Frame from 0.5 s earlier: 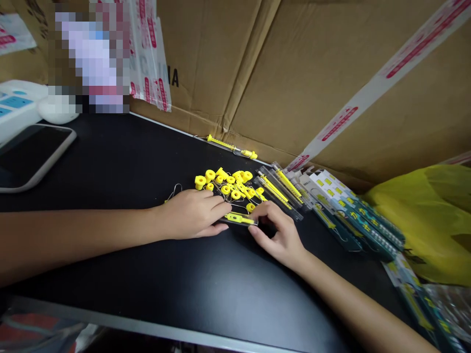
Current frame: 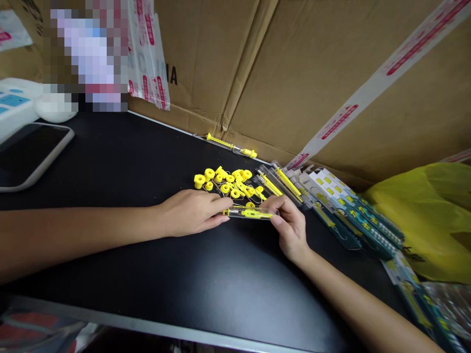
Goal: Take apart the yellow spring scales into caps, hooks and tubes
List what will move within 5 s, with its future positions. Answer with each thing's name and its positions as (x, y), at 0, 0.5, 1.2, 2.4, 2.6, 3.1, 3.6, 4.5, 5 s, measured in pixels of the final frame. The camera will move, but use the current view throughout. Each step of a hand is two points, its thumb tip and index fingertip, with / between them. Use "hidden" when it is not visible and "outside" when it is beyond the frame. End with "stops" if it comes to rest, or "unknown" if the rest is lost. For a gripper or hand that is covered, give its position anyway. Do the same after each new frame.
clear plastic tube: (243, 212) (245, 212) (246, 212) (272, 218) (274, 215) (277, 211) (272, 216) (280, 224) (291, 218)
yellow rod with spring: (227, 212) (228, 212) (222, 211) (231, 214) (232, 215) (230, 219) (228, 216) (237, 226) (236, 220)
flat yellow slotted stem: (255, 214) (256, 213) (259, 213) (279, 219) (278, 216) (274, 211) (281, 217) (289, 224) (289, 218)
left hand: (224, 217)/(225, 208) (226, 218)/(230, 208) (222, 217)/(242, 207) (218, 221)/(243, 206) (222, 221)/(242, 210) (227, 236)/(216, 218) (233, 232)/(212, 214) (224, 232)/(220, 228) (226, 227)/(221, 225)
right hand: (272, 214)/(272, 219) (274, 214)/(274, 218) (280, 210)/(280, 215) (268, 219)/(259, 207) (269, 213)/(256, 211) (279, 203)/(265, 208) (273, 211)/(261, 211) (260, 223)/(256, 220) (267, 220)/(264, 214)

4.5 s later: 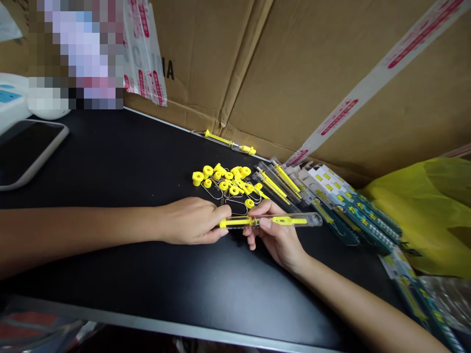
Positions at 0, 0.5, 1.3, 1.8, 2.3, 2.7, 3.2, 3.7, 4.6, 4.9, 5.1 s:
clear plastic tube: (278, 221) (290, 215) (298, 164) (285, 185) (283, 184) hidden hidden hidden hidden hidden hidden
yellow rod with spring: (235, 223) (234, 217) (229, 210) (230, 210) (230, 210) (230, 211) (230, 217) (223, 221) (227, 224) stops
flat yellow slotted stem: (288, 221) (288, 214) (262, 213) (262, 205) (262, 206) (263, 208) (256, 219) (246, 227) (241, 228) (240, 230) (241, 233)
left hand: (223, 229)/(218, 225) (224, 224)/(219, 222) (224, 217)/(218, 220) (225, 217)/(219, 220) (225, 218)/(220, 220) (225, 219)/(221, 220) (219, 222)/(223, 219) (234, 226)/(237, 223) (235, 230)/(240, 223) (232, 228)/(237, 227) (232, 228)/(237, 227)
right hand: (259, 219)/(254, 217) (266, 216)/(263, 210) (292, 179)/(292, 179) (280, 190)/(284, 185) (280, 189)/(282, 185) (275, 201)/(266, 194) (250, 225)/(247, 225) (242, 236)/(238, 233) (242, 233)/(238, 243) (243, 234)/(238, 245) (243, 233)/(238, 249)

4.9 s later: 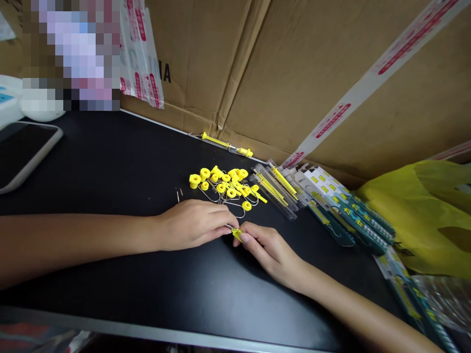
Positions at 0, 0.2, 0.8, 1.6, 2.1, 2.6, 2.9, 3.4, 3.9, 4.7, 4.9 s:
yellow rod with spring: (227, 227) (227, 227) (225, 225) (223, 226) (223, 225) (224, 222) (224, 221) (223, 231) (236, 224) (216, 209) (219, 213)
flat yellow slotted stem: (238, 234) (238, 237) (243, 237) (238, 230) (248, 210) (234, 202) (235, 207) stops
metal wire hook: (178, 194) (176, 195) (173, 193) (172, 192) (172, 193) (175, 194) (176, 194) (185, 191) (194, 194) (210, 198) (235, 234)
yellow ring cap: hidden hidden hidden (171, 206) hidden hidden hidden hidden hidden (216, 204) (219, 212)
left hand: (229, 231)/(235, 230) (230, 231)/(234, 231) (230, 231)/(231, 229) (226, 227)/(222, 229) (226, 225)/(229, 226) (228, 227)/(231, 224) (229, 226)/(231, 220) (217, 232)/(241, 222) (226, 236)/(248, 238) (226, 214)/(220, 228) (222, 222)/(214, 229)
right hand: (240, 237)/(236, 248) (241, 237)/(236, 252) (237, 242)/(242, 241) (241, 236)/(248, 243) (250, 214)/(248, 213) (246, 209)/(238, 200) (245, 211)/(237, 202) (236, 245)/(233, 234) (247, 224)/(243, 235) (237, 246)/(231, 232) (243, 244)/(238, 224)

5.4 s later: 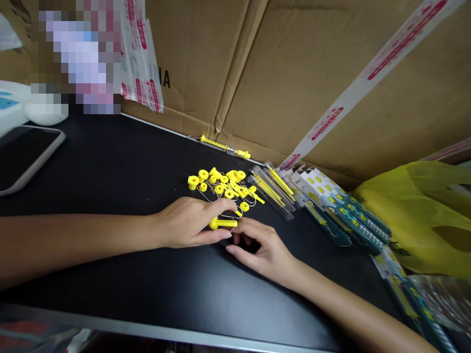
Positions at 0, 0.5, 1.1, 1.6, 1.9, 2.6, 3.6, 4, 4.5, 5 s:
yellow rod with spring: (224, 224) (225, 219) (227, 232) (225, 228) (230, 227) (232, 234) (229, 240) (229, 242) (228, 244) (231, 241)
metal wire hook: (232, 231) (233, 231) (232, 236) (234, 230) (235, 227) (231, 243) (230, 248) stops
left hand: (228, 231)/(232, 210) (225, 223)/(224, 219) (225, 246)/(216, 231) (227, 230)/(213, 226) (225, 227)/(219, 226) (233, 259)/(219, 230) (226, 260)/(215, 235) stops
right hand: (229, 249)/(229, 238) (231, 247)/(228, 244) (230, 255)/(233, 251) (230, 248)/(239, 245) (231, 244)/(237, 234) (233, 232)/(236, 239) (233, 228)/(240, 240) (231, 232)/(240, 242) (230, 235)/(240, 244) (233, 229)/(241, 241)

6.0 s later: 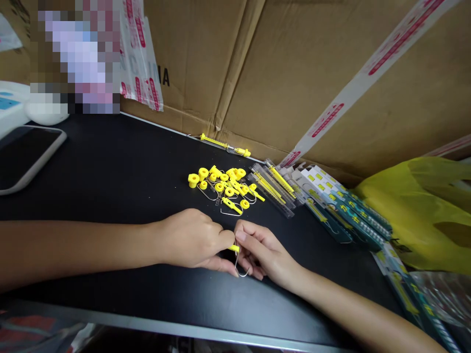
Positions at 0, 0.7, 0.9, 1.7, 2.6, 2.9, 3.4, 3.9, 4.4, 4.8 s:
yellow rod with spring: (233, 248) (227, 228) (227, 227) (234, 231) (233, 230) (232, 230) (235, 228) (232, 226) (231, 225) (215, 183)
metal wire hook: (238, 264) (237, 222) (237, 221) (241, 223) (242, 221) (241, 222) (244, 220) (239, 222) (237, 224) (234, 251)
left hand: (238, 271)/(217, 246) (228, 233)/(222, 227) (227, 228)/(231, 208) (220, 228)/(236, 210) (221, 226)/(214, 232) (219, 226)/(214, 232) (219, 226)/(214, 230) (219, 224)/(215, 227) (218, 226)/(212, 227) (220, 198)/(209, 204)
right hand: (235, 231)/(240, 249) (235, 233)/(237, 248) (234, 233)/(236, 247) (232, 238)/(237, 253) (231, 240)/(244, 258) (233, 241)/(247, 260) (234, 236)/(243, 255) (233, 237)/(243, 256) (234, 236)/(242, 254) (235, 254)/(252, 267)

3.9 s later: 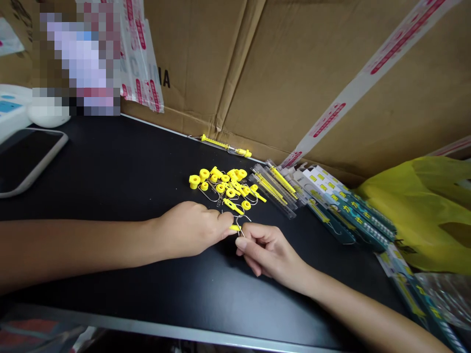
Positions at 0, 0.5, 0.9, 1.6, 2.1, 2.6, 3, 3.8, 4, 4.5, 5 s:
yellow rod with spring: (234, 227) (233, 227) (216, 184) (228, 203) (221, 218) (225, 238) (243, 197) (234, 199) (226, 199) (234, 221) (232, 212)
metal wire hook: (241, 224) (239, 226) (236, 253) (251, 199) hidden hidden hidden hidden hidden hidden hidden
yellow ring cap: hidden hidden hidden hidden (203, 229) (207, 240) (233, 191) (254, 214) (252, 207) (241, 200) (240, 201)
left hand: (220, 226)/(216, 229) (219, 228)/(214, 229) (221, 199)/(210, 205) (231, 207)/(220, 224) (240, 199)/(240, 213) (243, 205)/(246, 203) (229, 192)/(225, 188) (224, 177)/(217, 181) (220, 169)/(213, 177) (231, 195)/(225, 200) (232, 205)/(234, 202)
right hand: (235, 239)/(245, 258) (235, 237)/(244, 256) (237, 256)/(254, 269) (250, 202)/(256, 205) (245, 225)/(244, 205) (238, 242)/(241, 245) (262, 204)/(265, 208) (244, 219)/(250, 213) (247, 211)/(249, 205) (240, 205)/(239, 197) (240, 224)/(239, 224)

